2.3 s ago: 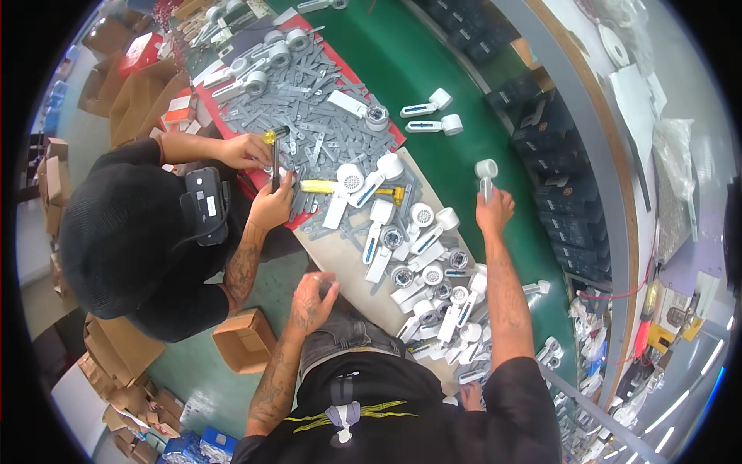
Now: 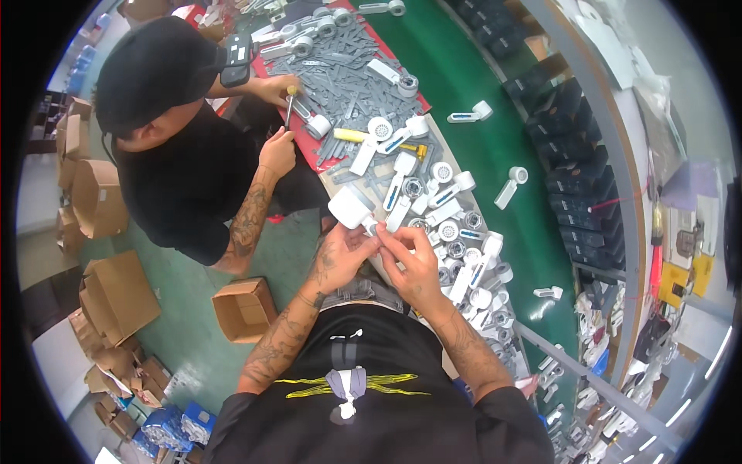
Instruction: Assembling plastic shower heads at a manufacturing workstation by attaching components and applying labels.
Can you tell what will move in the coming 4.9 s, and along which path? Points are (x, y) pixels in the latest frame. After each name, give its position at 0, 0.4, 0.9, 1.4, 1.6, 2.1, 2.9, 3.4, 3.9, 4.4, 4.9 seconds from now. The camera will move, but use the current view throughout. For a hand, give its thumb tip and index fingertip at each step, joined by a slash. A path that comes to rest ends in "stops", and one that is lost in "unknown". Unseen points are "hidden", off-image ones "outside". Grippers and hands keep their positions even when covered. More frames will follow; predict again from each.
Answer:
white shower head: (357, 213) (370, 238) (350, 231) (347, 232) (341, 233) (337, 232) (355, 242) (345, 240) (469, 140) (507, 176) (507, 176)
white shower head: (471, 114) (471, 114) (471, 114) (471, 114) (471, 114) (471, 114) (471, 114) (471, 114) (471, 114) (516, 194) (511, 197)
gray plastic cover strip: (377, 232) (378, 244) (379, 258) (371, 258) (368, 257) (353, 252) (359, 239) (348, 239) hidden hidden hidden
left hand: (373, 240)/(369, 212) (388, 273)/(387, 243) (373, 256)/(368, 228) (365, 252)/(358, 228) (358, 250)/(351, 224) (353, 254)/(353, 231) (362, 247)/(354, 247) (352, 249)/(341, 247) (349, 220)/(345, 213) (363, 241)/(358, 236) (349, 245)/(343, 240)
right hand: (387, 251)/(382, 229) (383, 264)/(374, 238) (382, 270)/(388, 251) (371, 271)/(375, 244) (364, 270)/(371, 243) (362, 266)/(358, 258) (344, 194)/(343, 196) (333, 194)/(340, 199) (477, 159)/(475, 158) (508, 198)/(511, 202) (498, 184)/(492, 196)

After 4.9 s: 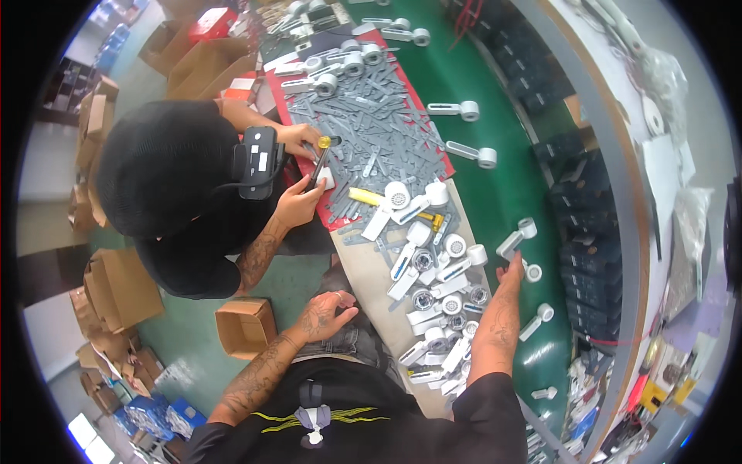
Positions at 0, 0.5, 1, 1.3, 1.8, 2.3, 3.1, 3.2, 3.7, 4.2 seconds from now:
white shower head: (527, 269) (500, 235) (342, 237) (320, 249) (341, 279) (362, 326) (350, 312) (348, 315) (348, 310) (365, 312)
gray plastic cover strip: hidden hidden hidden (390, 140) (369, 293) (385, 355) (377, 341) (376, 345) (366, 340) (365, 319)
left hand: (355, 311)/(350, 303) (391, 277)/(384, 273) (350, 253)/(357, 247) (341, 272)/(345, 250) (365, 296)/(367, 270) (379, 341)/(381, 314) (373, 335)/(375, 299) (370, 338)/(371, 304) (370, 351)/(373, 318) (362, 331)/(358, 316)
right hand: (518, 251)/(510, 261) (486, 261)/(503, 264) (407, 141)/(414, 141) (390, 149)/(395, 144) (374, 310)/(369, 287) (372, 343)/(370, 315) (377, 353)/(389, 337) (379, 355)/(386, 343) (371, 361)/(373, 336) (377, 321)/(368, 307)

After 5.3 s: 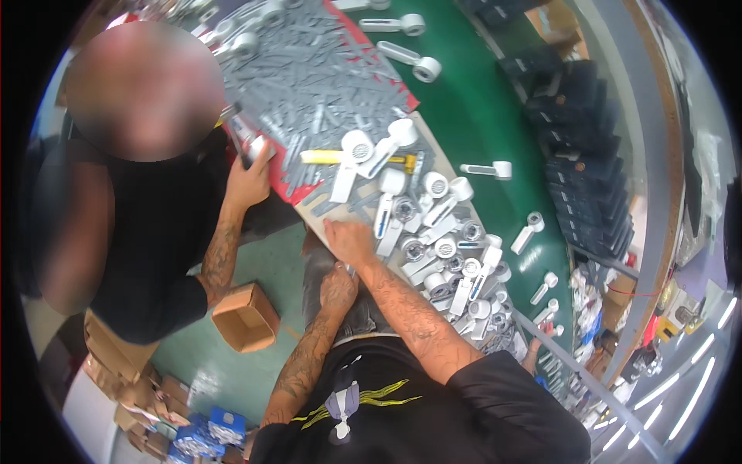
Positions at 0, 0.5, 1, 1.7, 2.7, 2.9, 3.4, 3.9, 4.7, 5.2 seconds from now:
white shower head: (347, 267) (365, 236) (521, 218) stops
white shower head: (410, 61) (410, 61) (410, 61) (413, 92) (339, 301) (338, 313) (328, 303) (325, 298) (309, 264) (287, 230)
left hand: (358, 275)/(343, 270) (364, 261)/(352, 229) (342, 269)/(333, 253) (339, 237)/(340, 228) (367, 317)/(368, 292) (367, 324)/(369, 300) (357, 309)/(354, 290) (355, 303)/(353, 285) (341, 272)/(334, 251) (318, 241)/(313, 223)
right hand: (327, 221)/(337, 234) (389, 223)/(385, 223) (468, 109)/(474, 103) (427, 127)/(438, 105) (391, 334)/(393, 335) (393, 333)/(397, 335) (389, 341)/(389, 341) (388, 336)/(384, 331) (370, 306)/(369, 289) (340, 265)/(344, 255)

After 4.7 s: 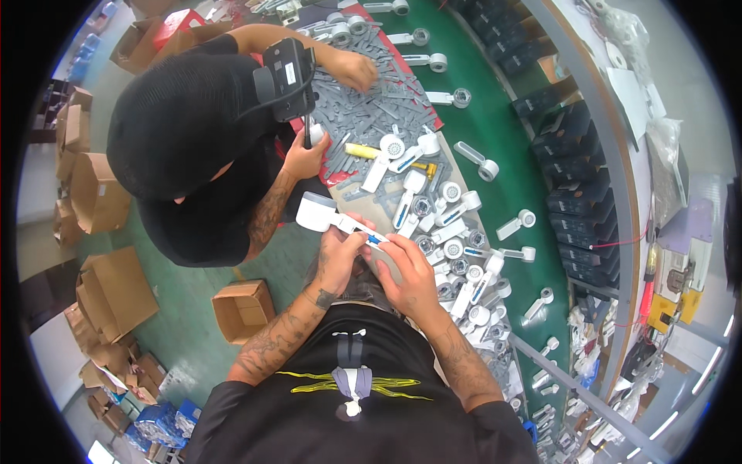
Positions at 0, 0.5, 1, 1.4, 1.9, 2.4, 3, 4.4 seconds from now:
white shower head: (336, 220) (324, 193) (323, 207) (319, 192) (345, 226) (354, 251) (364, 260) (366, 280)
gray plastic cover strip: hidden hidden hidden (396, 100) (382, 251) (376, 270) (380, 285) (385, 279)
left hand: (362, 234)/(358, 218) (346, 208)/(345, 195) (346, 219)/(343, 202) (335, 206)/(337, 188) (359, 246)/(366, 225) (375, 274)/(379, 250) (383, 292)/(385, 264) (327, 306)/(343, 266)
right hand: (382, 264)/(385, 244) (364, 220)/(369, 213) (381, 94)/(391, 92) (410, 101)/(410, 104) (385, 261)/(387, 228) (386, 287)/(380, 269) (380, 296)/(375, 261) (386, 291)/(390, 273)

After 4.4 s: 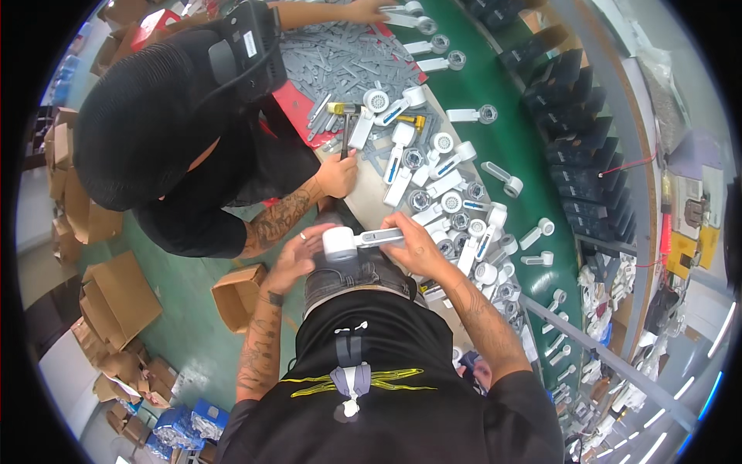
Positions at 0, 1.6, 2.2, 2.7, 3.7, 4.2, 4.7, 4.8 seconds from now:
white shower head: (359, 240) (504, 172) (518, 179) stops
white shower head: (473, 115) (473, 115) (464, 118) (364, 154) (305, 143) (293, 142) (299, 149) (297, 149)
left hand: (316, 267)/(332, 225) (365, 229)/(362, 213) (387, 185)/(383, 176) (378, 169)/(378, 165) (322, 163)/(322, 154) (311, 168)/(310, 156) (316, 178)/(317, 162) (316, 177)/(316, 162)
right hand: (382, 249)/(384, 229) (509, 174)/(516, 184) (465, 139)/(461, 130) (399, 194)/(404, 185) (358, 64)/(360, 65) (354, 65)/(358, 63) (344, 43)/(342, 39) (335, 46)/(335, 43)

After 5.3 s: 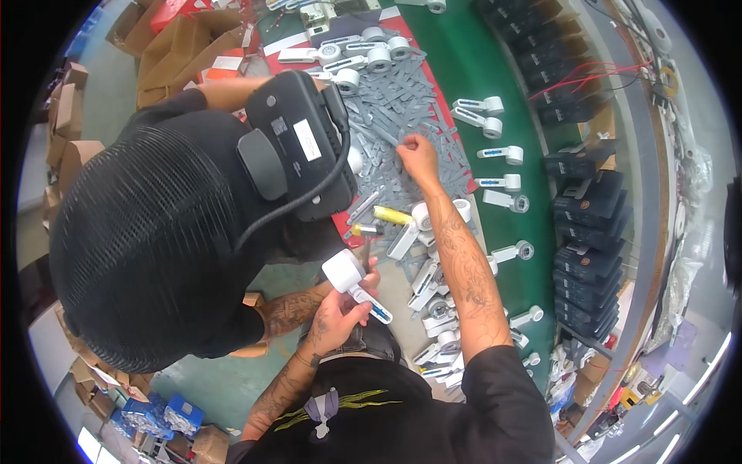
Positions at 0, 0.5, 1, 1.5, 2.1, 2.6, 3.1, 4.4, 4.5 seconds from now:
white shower head: (354, 285) (367, 296) (393, 322) (403, 344) (402, 354) (408, 361) (393, 364) (375, 299) (372, 304)
gray plastic cover strip: (387, 136) (449, 182) (412, 347) (418, 365) (415, 369) (413, 375) (412, 381) (376, 301) (373, 305)
left hand: (368, 305)/(366, 281) (377, 317)/(377, 280) (399, 344)/(402, 318) (414, 363)/(415, 339) (416, 371)/(416, 346) (418, 384)/(423, 368) (411, 379)/(410, 357) (372, 308)/(363, 299) (371, 310)/(362, 302)
right hand: (397, 147)/(404, 142) (453, 183)/(459, 173) (411, 353)/(415, 345) (425, 371)/(425, 370) (426, 381)/(425, 381) (411, 387)/(407, 365) (415, 387)/(425, 386) (366, 269)/(370, 272) (364, 271)/(369, 275)

